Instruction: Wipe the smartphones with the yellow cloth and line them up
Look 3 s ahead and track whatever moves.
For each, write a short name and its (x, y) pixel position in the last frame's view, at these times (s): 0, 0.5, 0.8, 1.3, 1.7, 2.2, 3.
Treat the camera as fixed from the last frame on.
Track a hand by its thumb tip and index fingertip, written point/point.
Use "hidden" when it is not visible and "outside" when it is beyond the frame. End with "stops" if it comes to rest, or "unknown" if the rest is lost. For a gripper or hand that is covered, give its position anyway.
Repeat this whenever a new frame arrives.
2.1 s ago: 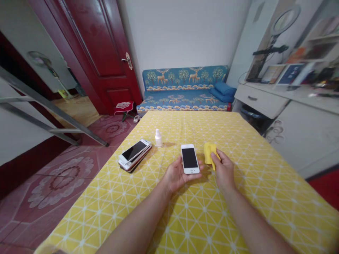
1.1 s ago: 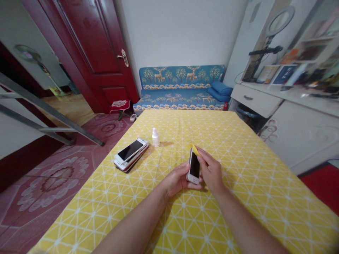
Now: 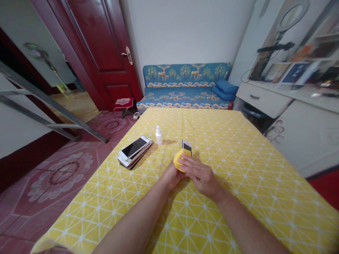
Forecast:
small white smartphone: (186, 151) (194, 169) (195, 167) (193, 166) (194, 160) (185, 155) (184, 159)
yellow cloth: (181, 159) (194, 148) (199, 148) (201, 150) (198, 150) (198, 159) (185, 150)
left hand: (188, 159)/(190, 159) (190, 158)/(200, 168) (189, 158)/(199, 164) (188, 161)/(191, 165) (189, 161)/(194, 162) (188, 157)/(190, 160) (187, 157)/(188, 162)
right hand: (189, 173)/(178, 167) (199, 160)/(191, 151) (206, 154)/(202, 149) (210, 154)/(205, 149) (204, 156)/(199, 149) (203, 160)/(195, 151) (195, 165)/(183, 156)

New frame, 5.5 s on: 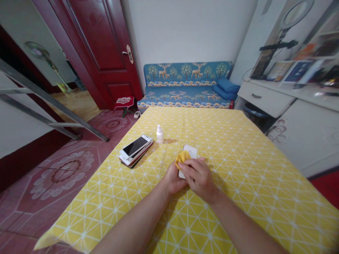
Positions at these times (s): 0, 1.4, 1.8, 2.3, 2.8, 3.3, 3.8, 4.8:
small white smartphone: (189, 157) (212, 144) (214, 136) stops
medium white smartphone: (135, 147) (135, 147) (135, 147) (135, 147) (135, 147) (136, 145) (137, 146) (172, 151)
yellow cloth: (183, 158) (192, 166) (191, 166) (190, 167) (186, 165) (186, 164) (186, 164) (196, 155)
left hand: (187, 156)/(194, 161) (200, 174)/(202, 163) (201, 176)/(203, 166) (198, 168)/(197, 157) (165, 147)/(170, 143) (141, 148)/(130, 140) (141, 152)/(130, 146) (175, 151)/(174, 152)
right hand: (186, 170)/(178, 165) (213, 147)/(212, 149) (216, 136)/(217, 139) (219, 141)/(219, 139) (186, 173)/(184, 164) (187, 169)/(185, 165) (187, 169)/(186, 166) (199, 155)/(199, 152)

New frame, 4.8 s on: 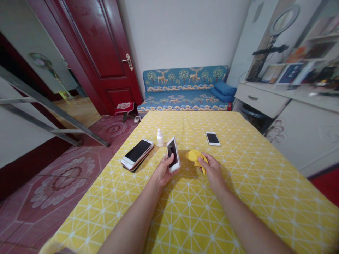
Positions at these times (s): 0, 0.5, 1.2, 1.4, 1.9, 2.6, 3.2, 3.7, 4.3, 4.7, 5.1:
medium white smartphone: (173, 154) (184, 158) (191, 167) (191, 168) (191, 170) (190, 169) (190, 169) (179, 152) (178, 153) (182, 156) (188, 167)
yellow cloth: (196, 157) (201, 154) (199, 152) (200, 152) (194, 151) (179, 166) (195, 152) (182, 164) (194, 157) (183, 158) (203, 152)
left hand: (175, 154)/(175, 155) (179, 155)/(192, 158) (187, 164)/(196, 160) (190, 168)/(196, 159) (189, 165)/(197, 164) unknown
right hand: (198, 157)/(198, 154) (205, 154)/(205, 151) (202, 157)/(198, 149) (204, 155)/(200, 149) (201, 160)/(193, 153) (187, 176)/(177, 171) (202, 159)/(196, 150) (187, 172)/(180, 168) (200, 165)/(195, 156) (193, 168)/(187, 158) (205, 158)/(202, 151)

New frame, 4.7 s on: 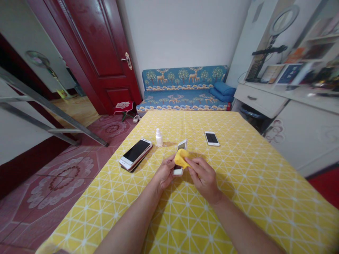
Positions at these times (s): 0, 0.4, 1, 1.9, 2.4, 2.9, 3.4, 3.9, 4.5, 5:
medium white smartphone: (181, 156) (187, 168) (180, 161) (181, 161) (176, 157) (183, 167) (180, 158) (229, 140) (223, 137) (223, 137)
yellow cloth: (182, 158) (202, 152) (197, 157) (181, 161) (175, 167) (196, 153) (196, 159) (200, 163) stops
left hand: (181, 160)/(182, 158) (187, 166)/(191, 159) (182, 165)/(187, 163) (177, 155)/(185, 159) (172, 152)/(182, 151) (178, 158)/(190, 161) (180, 157)/(168, 141) (185, 159)/(181, 149) (183, 160)/(183, 156) (182, 157)/(183, 157)
right hand: (192, 168)/(185, 158) (204, 159)/(201, 151) (200, 157)/(197, 153) (185, 169)/(179, 165) (186, 172)/(177, 172) (201, 158)/(196, 154) (186, 167)/(183, 162) (234, 142)/(233, 143) (229, 145)/(236, 142) (230, 155)/(232, 152)

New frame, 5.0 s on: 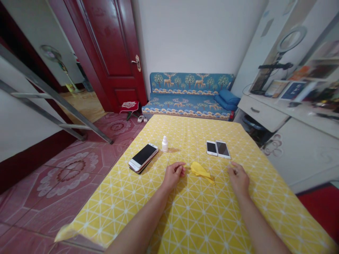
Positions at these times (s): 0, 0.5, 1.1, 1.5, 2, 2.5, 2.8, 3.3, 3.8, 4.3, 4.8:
large white smartphone: (144, 155) (144, 155) (146, 153) (145, 154) (143, 153) (190, 190) (190, 171) (194, 176) (193, 177) (193, 181) (189, 171)
yellow cloth: (200, 170) (199, 170) (199, 171) (199, 171) (199, 170) (207, 176) (212, 176) (207, 168) (189, 167) (192, 159) (185, 184)
left hand: (185, 165)/(186, 164) (185, 168)/(187, 167) (147, 160)/(143, 144) (147, 162)/(141, 144) (147, 164)/(140, 153) (191, 200)/(193, 187) (189, 174)/(196, 168) (186, 170)/(202, 177) (188, 173)/(197, 176) (188, 173)/(201, 181) (186, 172)/(195, 176)
right hand: (229, 166)/(231, 163) (203, 179)/(202, 170) (205, 178)/(202, 173) (205, 178)/(202, 173) (205, 178)/(202, 173) (214, 174)/(212, 174) (219, 173)/(217, 175) (213, 170)/(210, 166) (196, 181)/(188, 169) (199, 171)/(191, 160) (196, 197)/(184, 187)

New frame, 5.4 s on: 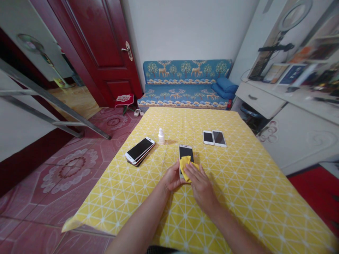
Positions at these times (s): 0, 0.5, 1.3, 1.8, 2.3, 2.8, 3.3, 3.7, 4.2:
large white smartphone: (186, 161) (188, 161) (189, 169) (183, 166) (181, 166) (183, 170) (180, 161) (181, 163) (176, 158)
yellow cloth: (186, 167) (201, 154) (197, 150) (197, 155) (190, 153) (183, 156) (180, 170) (186, 164) (196, 163)
left hand: (181, 160)/(191, 163) (182, 163)/(188, 160) (188, 167)/(195, 160) (186, 168)/(192, 168) (178, 158)/(190, 162) (181, 160)/(189, 161) (175, 157)/(188, 161) (177, 159)/(186, 159) (174, 160)/(176, 156)
right hand: (192, 180)/(183, 169) (205, 160)/(200, 150) (203, 158)/(198, 147) (196, 160)/(191, 158) (192, 159)/(190, 147) (186, 169)/(179, 159) (187, 186)/(176, 176) (194, 178)/(187, 167) (190, 169)/(185, 169)

